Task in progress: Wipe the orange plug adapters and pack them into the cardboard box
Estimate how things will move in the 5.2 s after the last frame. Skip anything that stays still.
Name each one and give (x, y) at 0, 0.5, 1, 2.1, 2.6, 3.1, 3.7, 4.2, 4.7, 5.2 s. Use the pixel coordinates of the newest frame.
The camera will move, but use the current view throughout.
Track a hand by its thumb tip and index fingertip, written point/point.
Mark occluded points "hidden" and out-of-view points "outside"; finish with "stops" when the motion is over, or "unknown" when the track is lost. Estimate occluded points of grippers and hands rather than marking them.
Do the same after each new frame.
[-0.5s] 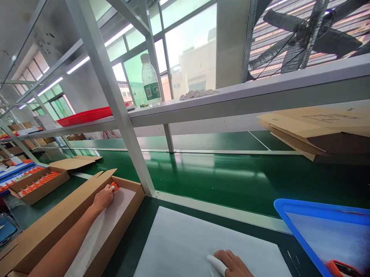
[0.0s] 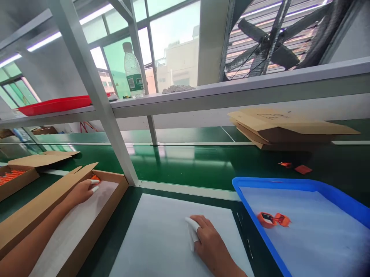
orange plug adapter: (296, 167) (296, 167) (296, 167) (243, 165) (227, 163) (207, 190) (153, 227) (170, 215) (171, 222) (163, 218)
white wiping cloth: (191, 233) (195, 226) (216, 225) stops
right hand: (203, 237)/(186, 223) (205, 236)/(193, 232) (282, 265)/(251, 235) (249, 169)/(252, 165) (239, 167)/(237, 166) (230, 198)/(221, 177) (183, 238)/(173, 224) (184, 241)/(175, 226) (177, 248)/(177, 219) (187, 238)/(181, 223)

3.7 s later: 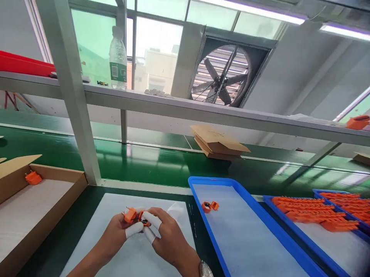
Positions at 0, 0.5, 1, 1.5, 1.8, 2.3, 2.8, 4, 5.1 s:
orange plug adapter: (135, 216) (144, 210) (146, 217) (140, 214) (136, 216) (138, 215) (139, 217) (140, 216) (131, 219)
left hand: (144, 222)/(148, 210) (148, 224)/(151, 215) (138, 227)/(145, 211) (137, 225)/(137, 205) (137, 225)/(136, 204) (136, 225)/(143, 211) (138, 229)/(146, 215) (139, 232)/(143, 218) (135, 236)/(138, 235)
right hand: (149, 227)/(141, 216) (149, 230)/(142, 218) (142, 238)/(146, 211) (150, 228)/(146, 215) (148, 227)/(146, 217) (148, 227)/(143, 216) (148, 230)/(142, 218) (150, 230)/(144, 219) (145, 231)/(140, 224)

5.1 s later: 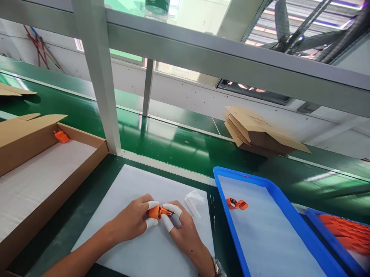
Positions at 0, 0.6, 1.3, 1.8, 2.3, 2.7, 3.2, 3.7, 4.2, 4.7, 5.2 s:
orange plug adapter: (158, 212) (158, 212) (159, 213) (159, 214) (159, 215) (159, 214) (161, 206) (164, 207) (165, 207) (162, 201) (165, 209)
left hand: (154, 218)/(157, 217) (158, 218)/(162, 214) (160, 216)/(157, 219) (163, 221)/(156, 221) (164, 223)/(161, 219) (163, 222)/(164, 218) (161, 213)/(167, 200) (164, 214)/(169, 199) (163, 213)/(170, 199) (162, 208)/(164, 194) (164, 208)/(171, 202)
right hand: (165, 216)/(161, 208) (166, 217)/(161, 208) (166, 217)/(160, 211) (165, 219)/(160, 215) (167, 222)/(161, 216) (167, 220)/(162, 213) (167, 213)/(164, 203) (168, 213)/(167, 198) (168, 209)/(166, 199) (172, 214)/(166, 206) (173, 219)/(171, 197)

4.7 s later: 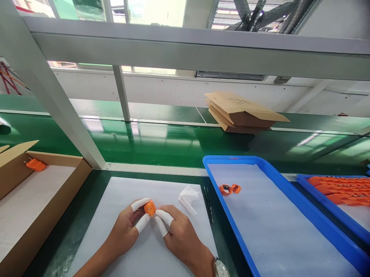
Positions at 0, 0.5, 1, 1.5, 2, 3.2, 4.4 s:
orange plug adapter: (150, 209) (152, 216) (150, 221) (150, 221) (149, 220) (147, 215) (152, 217)
white wiping cloth: (188, 199) (188, 199) (188, 199) (188, 199) (188, 199) (188, 199) (167, 212)
left hand: (150, 216)/(152, 200) (151, 216)/(159, 206) (151, 230)/(156, 214) (151, 228)/(157, 215) (152, 226)/(157, 211) (150, 223)/(150, 209) (153, 227)/(152, 211)
right hand: (162, 220)/(153, 212) (162, 225)/(154, 203) (158, 226)/(151, 217) (159, 227)/(150, 220) (157, 224)/(149, 216) (173, 210)/(168, 194) (169, 213)/(160, 207)

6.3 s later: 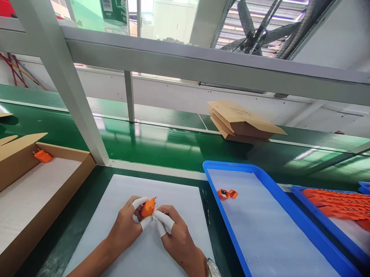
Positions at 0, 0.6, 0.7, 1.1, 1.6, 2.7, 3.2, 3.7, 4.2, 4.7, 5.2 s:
orange plug adapter: (148, 208) (148, 208) (149, 209) (153, 207) (154, 213) (158, 209) (157, 206) (159, 212) (158, 210) (159, 202) (156, 199)
white wiping cloth: (156, 216) (158, 215) (156, 217) (159, 214) (160, 212) (171, 203) (170, 205) (158, 214) (167, 204) (167, 213) (170, 208)
left hand: (149, 214)/(152, 200) (150, 214)/(152, 200) (150, 215)/(153, 201) (153, 214)/(155, 199) (154, 220)/(160, 202) (147, 218)/(154, 197) (149, 217)/(152, 193) (149, 217)/(157, 199) (149, 217)/(154, 196) stops
right hand: (161, 222)/(154, 211) (166, 221)/(155, 210) (165, 222)/(153, 210) (167, 218)/(158, 207) (168, 221)/(158, 208) (183, 214)/(170, 199) (176, 208)/(170, 198) (171, 220)/(156, 210) (177, 214)/(167, 208) (176, 221)/(164, 203) (179, 213)/(167, 204)

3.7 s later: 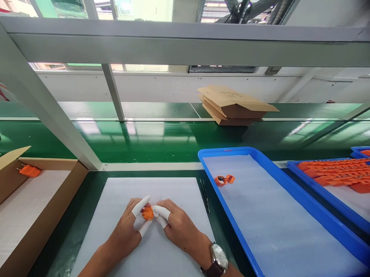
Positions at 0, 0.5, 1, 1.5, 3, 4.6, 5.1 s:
orange plug adapter: (147, 212) (148, 210) (150, 202) (147, 200) hidden (29, 170) (21, 180)
white wiping cloth: (156, 212) (165, 200) (165, 208) (168, 202) (173, 199) stops
left hand: (146, 216)/(152, 197) (147, 216)/(149, 194) (147, 218)/(146, 194) (146, 217)/(149, 194) (34, 223)/(52, 205) (51, 181)/(47, 177) unknown
right hand: (169, 215)/(151, 208) (175, 208)/(165, 204) (174, 215)/(159, 201) (177, 207)/(163, 200) unknown

